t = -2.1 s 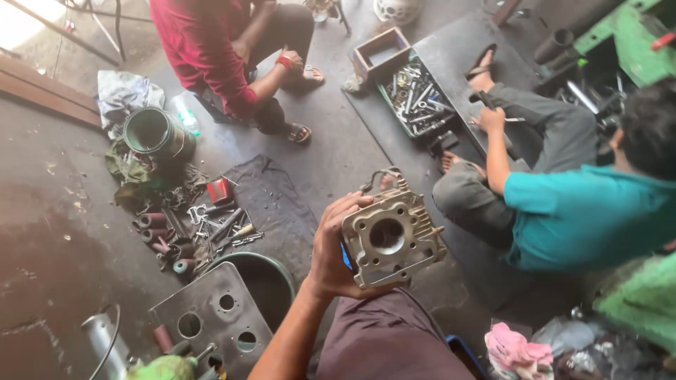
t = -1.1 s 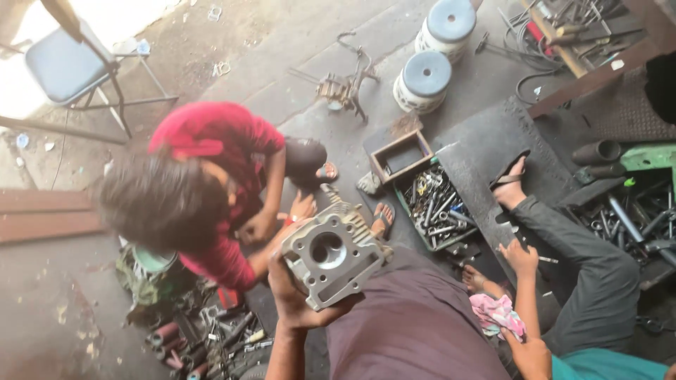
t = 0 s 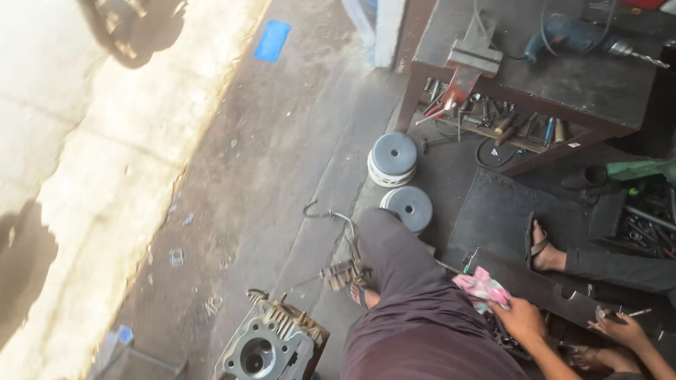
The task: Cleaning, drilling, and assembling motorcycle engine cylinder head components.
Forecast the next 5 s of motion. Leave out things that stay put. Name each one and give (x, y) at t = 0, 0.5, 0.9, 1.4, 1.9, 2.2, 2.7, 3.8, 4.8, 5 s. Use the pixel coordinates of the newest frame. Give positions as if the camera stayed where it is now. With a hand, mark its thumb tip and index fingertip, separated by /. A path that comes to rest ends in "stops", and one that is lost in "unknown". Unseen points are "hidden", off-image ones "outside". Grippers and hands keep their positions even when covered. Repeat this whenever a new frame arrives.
metal engine cylinder head: hidden hidden hidden outside outside outside (305, 371) hidden (306, 362) (306, 362)
pink and white rag: (481, 288) (338, 338) (317, 367) (312, 356) (312, 356) (312, 356) (312, 356) outside outside outside
thin steel engine valve: hidden hidden hidden (371, 356) (360, 310) (359, 316) stops
right hand: (491, 303)/(504, 302) (363, 340)/(371, 339) (333, 363)/(339, 357) (350, 371)/(347, 363) (357, 323)/(359, 318) (359, 329)/(360, 324) (346, 378)/(353, 371) outside outside outside

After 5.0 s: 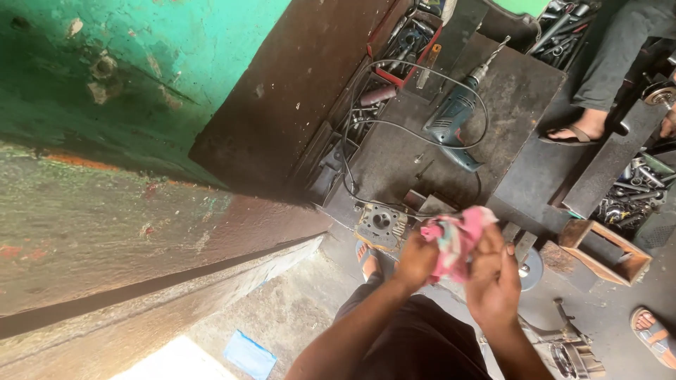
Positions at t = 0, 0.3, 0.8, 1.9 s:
pink and white rag: (456, 241) (505, 259) (516, 252) (456, 277)
left hand: (444, 238)/(453, 237) (483, 273)/(496, 265) (482, 286)/(492, 245) (330, 136)/(348, 105)
right hand: (519, 248)/(474, 217) (514, 253)/(512, 238) (486, 263)/(497, 252) (453, 267)/(460, 249)

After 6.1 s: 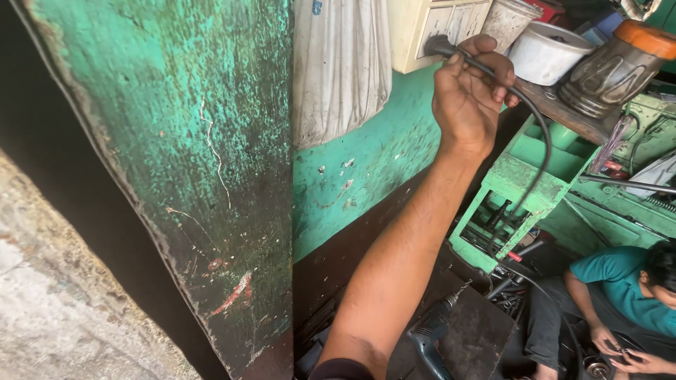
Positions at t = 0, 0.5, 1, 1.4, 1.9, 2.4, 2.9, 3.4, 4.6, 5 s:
black drill power cord with plug: (441, 46) (434, 48) (431, 49) (398, 301) stops
left hand: (454, 56)/(491, 50) (449, 53)/(487, 38) (450, 68)/(472, 50) (449, 69)/(456, 67) outside outside outside outside outside outside

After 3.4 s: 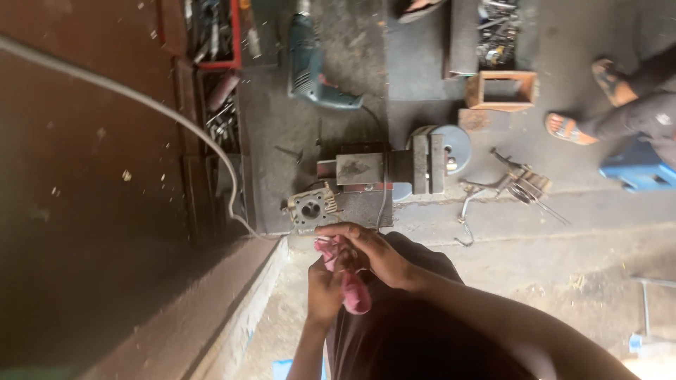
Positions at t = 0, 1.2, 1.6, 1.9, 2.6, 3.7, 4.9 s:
metal engine cylinder head: (313, 208) (313, 208) (313, 208) (313, 208) (313, 208) (313, 208) (328, 191)
pink and white rag: (343, 272) (314, 262) (306, 256) (310, 254) (316, 233) (224, 147) (235, 193)
bench vise with turning handle: (396, 167) (396, 167) (396, 167) (396, 167) (396, 167) (410, 181) (395, 183)
left hand: (347, 259)/(352, 258) (311, 260)/(320, 253) (306, 249)/(314, 251) (313, 247)/(319, 236) (319, 239)/(322, 232) (229, 157)/(209, 150) (345, 180)/(298, 174)
right hand: (355, 230)/(321, 232) (353, 240)/(341, 237) (343, 235)/(332, 231) (354, 230)/(341, 226) (384, 191)/(373, 191) (458, 169)/(440, 178) (454, 175)/(436, 201)

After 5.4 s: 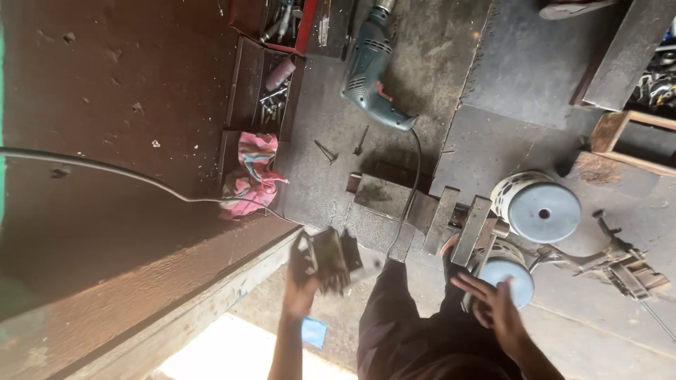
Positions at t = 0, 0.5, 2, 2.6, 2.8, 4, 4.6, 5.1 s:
metal engine cylinder head: (330, 260) (440, 284) (417, 299) (428, 279) (437, 290) (445, 265) (468, 230) (466, 229)
bench vise with turning handle: (428, 213) (422, 211) (431, 215) (435, 210) (439, 211) (442, 206) (474, 220) (472, 223)
left hand: (329, 269)/(301, 232) (425, 297)/(426, 223) (376, 329)/(413, 252) (402, 279)/(472, 275) (384, 277)/(440, 268) (426, 285)/(437, 248) (495, 266)/(442, 196) (499, 245)/(440, 199)
right hand: (512, 278)/(464, 274) (542, 251)/(497, 253) (560, 167)/(499, 174) (558, 179)/(501, 192) (553, 239)/(525, 247) (575, 221)/(524, 222) (626, 186)/(540, 182) (554, 194)/(519, 197)

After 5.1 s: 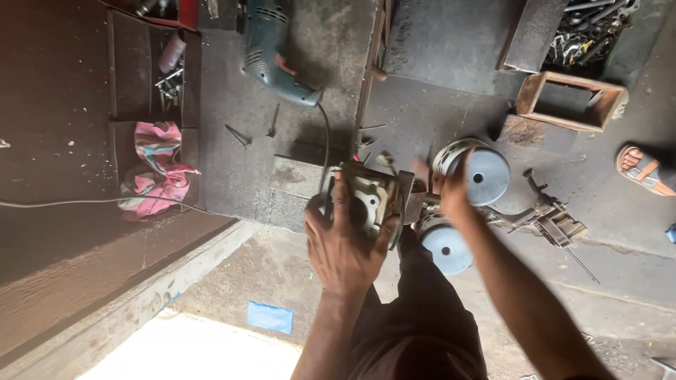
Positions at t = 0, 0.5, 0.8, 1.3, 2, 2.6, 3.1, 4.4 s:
metal engine cylinder head: (362, 206) (372, 205) (372, 203) (374, 203) (378, 205) (375, 210) (376, 209) (353, 222)
bench vise with turning handle: (401, 195) (407, 197) (413, 194) (407, 193) (408, 200) (409, 197) (392, 206) (255, 194)
left hand: (394, 219)/(334, 177) (400, 218)/(342, 175) (403, 215)/(345, 177) (408, 216)/(351, 175) (405, 258)/(365, 165) (394, 252)/(390, 187) (392, 249)/(385, 184) (336, 216)/(302, 155)
right hand: (471, 159)/(444, 165) (465, 198)/(420, 210) (499, 159)/(446, 160) (452, 141)/(456, 130) (434, 181)/(428, 161) (433, 177)/(425, 152) (417, 190)/(415, 184) (428, 262)/(420, 271)

